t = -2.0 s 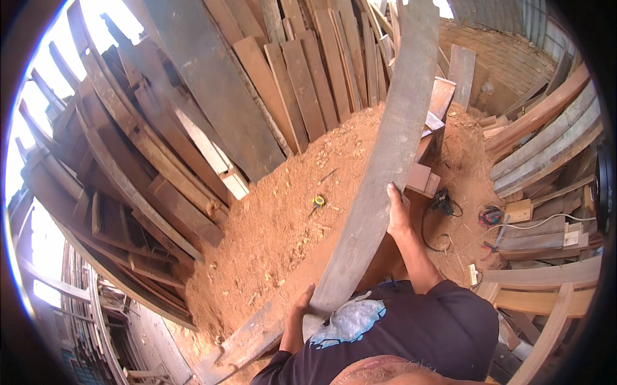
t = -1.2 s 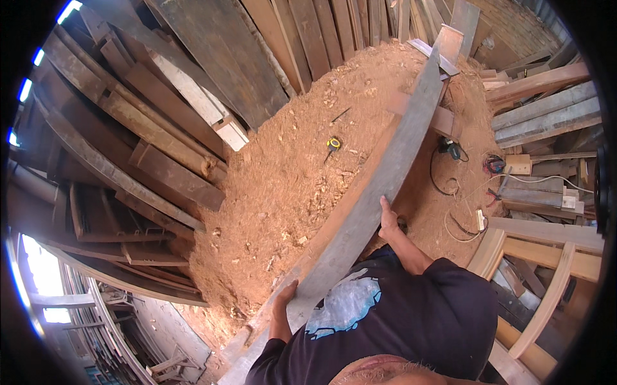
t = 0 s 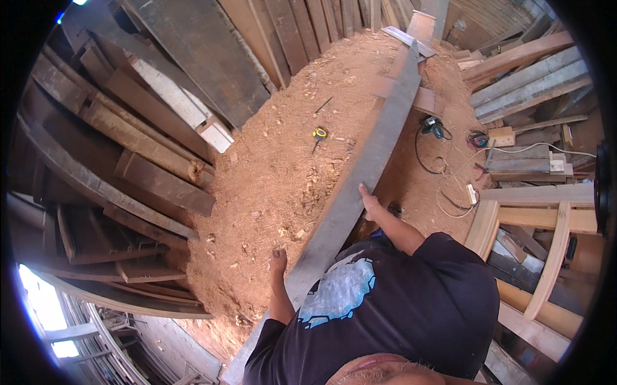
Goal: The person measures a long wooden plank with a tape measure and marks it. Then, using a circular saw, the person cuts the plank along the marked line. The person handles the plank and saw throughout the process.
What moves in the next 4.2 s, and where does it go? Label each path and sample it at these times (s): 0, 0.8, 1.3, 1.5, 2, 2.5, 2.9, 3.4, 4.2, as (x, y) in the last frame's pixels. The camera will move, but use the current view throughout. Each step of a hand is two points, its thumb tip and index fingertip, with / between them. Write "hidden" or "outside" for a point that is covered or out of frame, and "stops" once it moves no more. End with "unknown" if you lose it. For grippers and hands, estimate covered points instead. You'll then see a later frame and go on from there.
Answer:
long grey wooden plank: (349, 200) (360, 159) (374, 147) (384, 140) (390, 133) (387, 131) (390, 138) (391, 127) (387, 132)
short reddish wooden board: (403, 93) (403, 93) (403, 93) (403, 93) (403, 93) (403, 93) (403, 93) (403, 93) (397, 116)
left hand: (283, 250)/(280, 253) (341, 201)/(319, 200) (365, 146)/(339, 141) (389, 114)/(366, 106) (400, 93)/(387, 94) (381, 100)/(373, 103) (373, 122)/(363, 126) (374, 120)/(367, 125) (388, 111)/(383, 122)
right hand: (358, 184)/(362, 198) (429, 163)/(431, 168) (425, 161)/(427, 166) (433, 160)/(434, 164) (438, 157)/(440, 162) (438, 125)/(442, 129) (418, 96)/(415, 92) (409, 94)/(406, 94) (422, 109)/(424, 113)

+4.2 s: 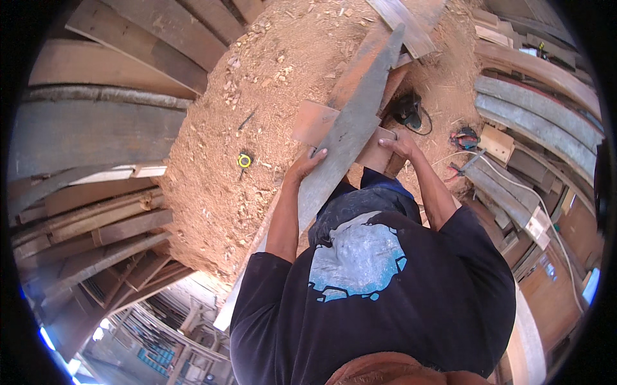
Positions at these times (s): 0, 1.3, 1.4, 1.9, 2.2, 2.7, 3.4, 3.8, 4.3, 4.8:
long grey wooden plank: (316, 183) (281, 188) stops
yellow tape measure: (245, 160) (245, 160) (245, 160) (245, 160) (245, 160) (266, 162) (329, 168) (355, 184) (331, 181) (301, 235)
black marker pen: (248, 117) (248, 117) (248, 117) (248, 117) (243, 129) (233, 151) (320, 131) (355, 132) hidden hidden
short reddish wooden board: (345, 137) (333, 116) stops
left hand: (325, 150)/(321, 149) (321, 148)/(310, 141) (294, 144)/(282, 139) (265, 118)/(255, 113) (253, 129)/(249, 133) (260, 160)/(243, 158) (312, 161)/(325, 142) (341, 174)/(346, 163) (326, 177)/(325, 170) (298, 216)/(307, 212)
right hand: (381, 143)/(386, 138) (333, 105)/(335, 88) (323, 114)/(327, 99) (324, 110)/(329, 97) (325, 110)/(329, 98) (325, 111)/(329, 98) (318, 125)/(313, 132) (350, 143)/(345, 136) (330, 173)/(326, 160) (312, 232)/(303, 214)

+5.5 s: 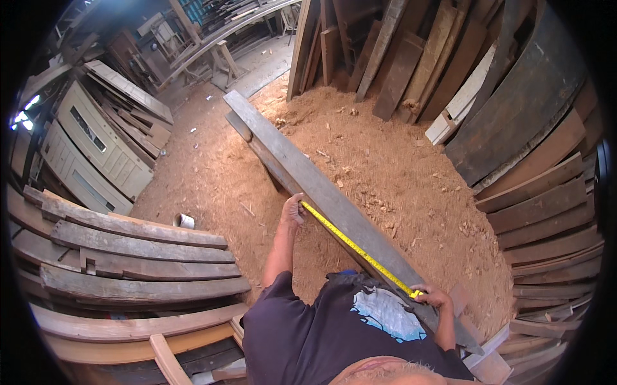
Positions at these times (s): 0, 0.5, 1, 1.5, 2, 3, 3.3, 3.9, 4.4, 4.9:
yellow tape measure: (418, 294) (392, 270) (412, 297) (395, 277) (388, 276) (352, 219) (388, 249) (445, 334) stops
left hand: (305, 195)/(303, 200) (375, 242)/(376, 248) (318, 195)/(321, 201) (341, 208)/(344, 213) (316, 185)/(319, 188) (337, 243)/(338, 247) (353, 242)/(352, 230) (405, 310)/(424, 300) (405, 312)/(425, 303) (411, 311)/(420, 300)
right hand: (413, 299)/(409, 288) (386, 273)/(388, 265) (407, 295)/(404, 288) (389, 280)/(390, 270) (382, 277)/(384, 270) (346, 221)/(354, 214) (380, 251)/(394, 238) (439, 339)/(451, 329) (442, 346)/(455, 338) (443, 344)/(454, 335)

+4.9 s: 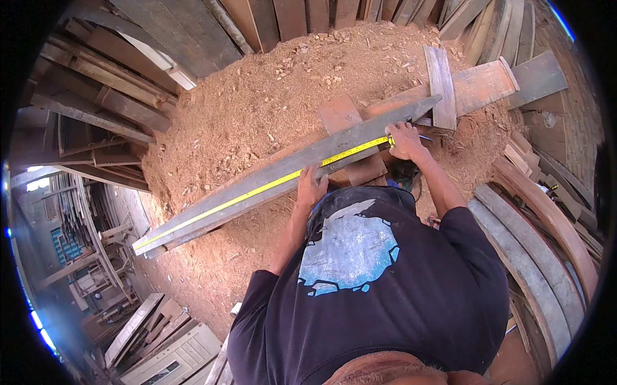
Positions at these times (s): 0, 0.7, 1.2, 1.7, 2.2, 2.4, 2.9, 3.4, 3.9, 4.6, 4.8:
black marker pen: (423, 138) (422, 139) (421, 139) (424, 147) hidden hidden hidden hidden hidden (389, 128) (393, 130)
left hand: (326, 178)/(319, 164) (334, 187)/(325, 164) (344, 170)/(344, 151) (346, 171)/(343, 149) unknown
right hand: (396, 149)/(391, 131) (392, 153)/(388, 135) (390, 149)/(387, 129) (386, 150)/(392, 128) (385, 146)/(395, 124) (381, 154)/(398, 136) (391, 176)/(393, 178) (410, 133)/(405, 129) (381, 145)/(385, 129) (391, 137)/(395, 125) (395, 137)/(401, 124)

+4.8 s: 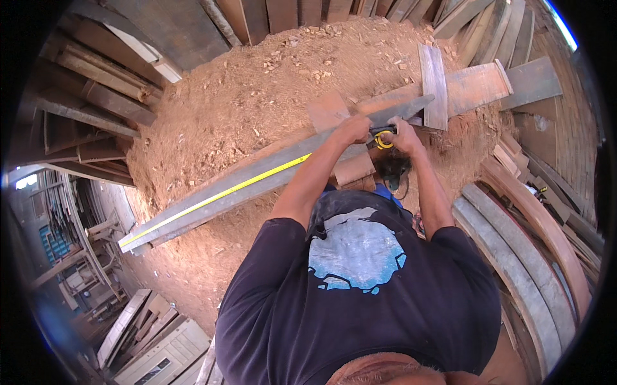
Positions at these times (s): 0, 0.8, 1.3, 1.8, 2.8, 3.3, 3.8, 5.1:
yellow tape measure: (384, 140) (388, 136) (390, 138) (391, 139) (391, 140) (387, 141) (382, 135) (315, 172)
black marker pen: (383, 128) (382, 141) (381, 150) (379, 148) (379, 146) (403, 137) hidden hidden
left hand: (362, 134)/(364, 131) (370, 133)/(372, 129) (371, 133)/(373, 129) (376, 140)/(373, 129) (373, 136)/(373, 129) (370, 133)/(374, 129) (378, 130)/(376, 124) (237, 197)/(240, 194)
right hand: (384, 136)/(391, 123) (394, 136)/(390, 131) (373, 147)/(373, 139) (371, 146)/(373, 140) (370, 146)/(371, 141) (387, 135)/(386, 132) (387, 144)/(386, 125) (277, 197)/(280, 186)

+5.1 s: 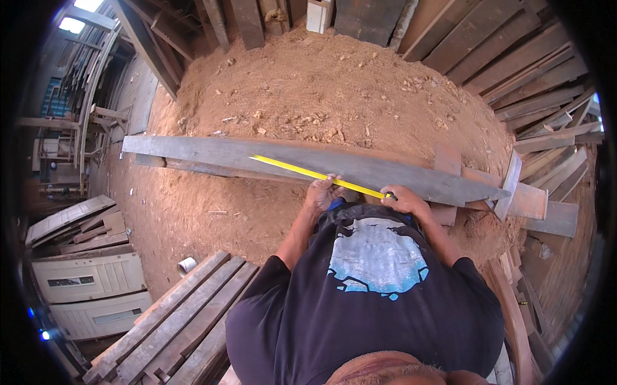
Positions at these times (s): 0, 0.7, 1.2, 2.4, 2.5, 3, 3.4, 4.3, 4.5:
long grey wooden plank: (323, 166) (323, 166) (323, 166) (323, 166) (323, 166) (350, 170) (352, 172) (380, 174) (380, 174)
yellow tape measure: (389, 196) (398, 146) (369, 118) stops
left hand: (330, 178)/(334, 177) (348, 183)/(338, 161) (345, 191)/(341, 162) (362, 169)/(360, 144) (375, 165)/(374, 144) (397, 168)/(384, 161) (397, 167)/(382, 161) (420, 204)/(436, 180) (418, 203)/(432, 179)
right hand: (383, 202)/(384, 193) (384, 154)/(390, 147) (382, 109)/(391, 108) (449, 220)/(452, 221) (447, 231)/(448, 235) (438, 226)/(432, 231) (438, 223)/(431, 222) (488, 211)/(481, 214) (493, 212)/(487, 215)

